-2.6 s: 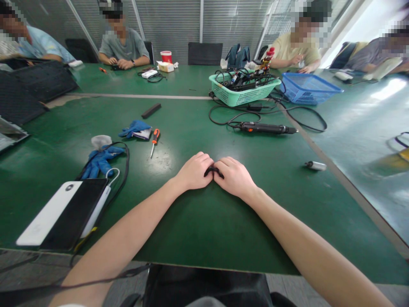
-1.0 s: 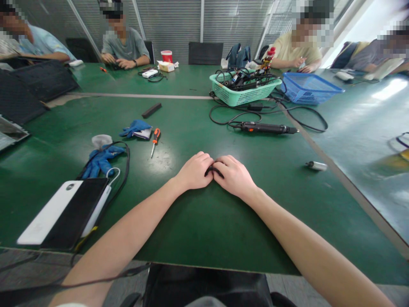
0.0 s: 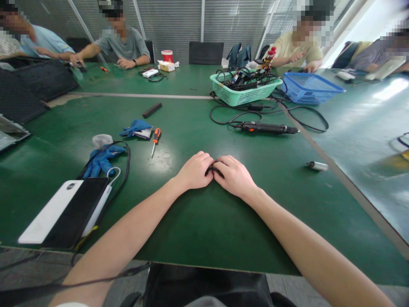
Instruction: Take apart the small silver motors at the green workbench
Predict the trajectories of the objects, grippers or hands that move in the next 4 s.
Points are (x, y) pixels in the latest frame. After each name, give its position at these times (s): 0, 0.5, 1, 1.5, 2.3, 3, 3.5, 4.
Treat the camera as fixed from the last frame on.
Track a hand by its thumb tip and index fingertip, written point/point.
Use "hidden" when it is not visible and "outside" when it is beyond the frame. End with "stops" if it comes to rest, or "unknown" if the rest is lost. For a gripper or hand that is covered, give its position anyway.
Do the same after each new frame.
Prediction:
black housing with silver motor: (219, 172) (220, 172) (220, 172) (221, 172) (232, 167) (282, 149) (281, 150) (287, 149)
right hand: (216, 171)/(213, 171) (216, 170)/(214, 171) (217, 171)/(215, 172) (219, 170)/(217, 172) (231, 168)/(229, 168) (276, 149)/(278, 149) (274, 151)/(276, 151) (281, 152)/(281, 148)

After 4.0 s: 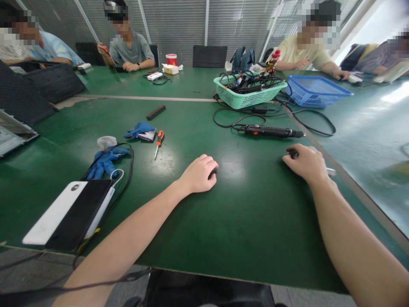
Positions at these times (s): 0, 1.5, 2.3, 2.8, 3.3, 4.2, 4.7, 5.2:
small silver motor with black end: (330, 171) (225, 170) (225, 167) stops
black housing with silver motor: (293, 153) (244, 176) (222, 189) (223, 189) (223, 188) (223, 188) (224, 189) (225, 191)
left hand: (213, 175)/(216, 173) (218, 174)/(221, 168) (218, 173)/(220, 163) stops
right hand: (287, 157)/(287, 152) (242, 181)/(237, 172) (217, 196)/(218, 187) (219, 194)/(218, 186) (219, 194)/(219, 187) (219, 194)/(219, 186) (220, 195)/(220, 187) (221, 197)/(223, 191)

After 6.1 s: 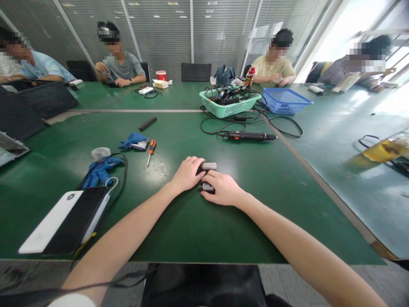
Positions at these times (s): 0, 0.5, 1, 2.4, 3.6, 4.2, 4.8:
black plastic housing piece: (199, 169) (198, 166) (197, 172) (200, 182) stops
left hand: (204, 172)/(205, 163) (201, 170)/(203, 161) (202, 173)/(202, 173) (203, 187)/(201, 184) stops
right hand: (204, 193)/(205, 185) (204, 189)/(204, 183) (204, 189)/(206, 185) (209, 187)/(206, 184) stops

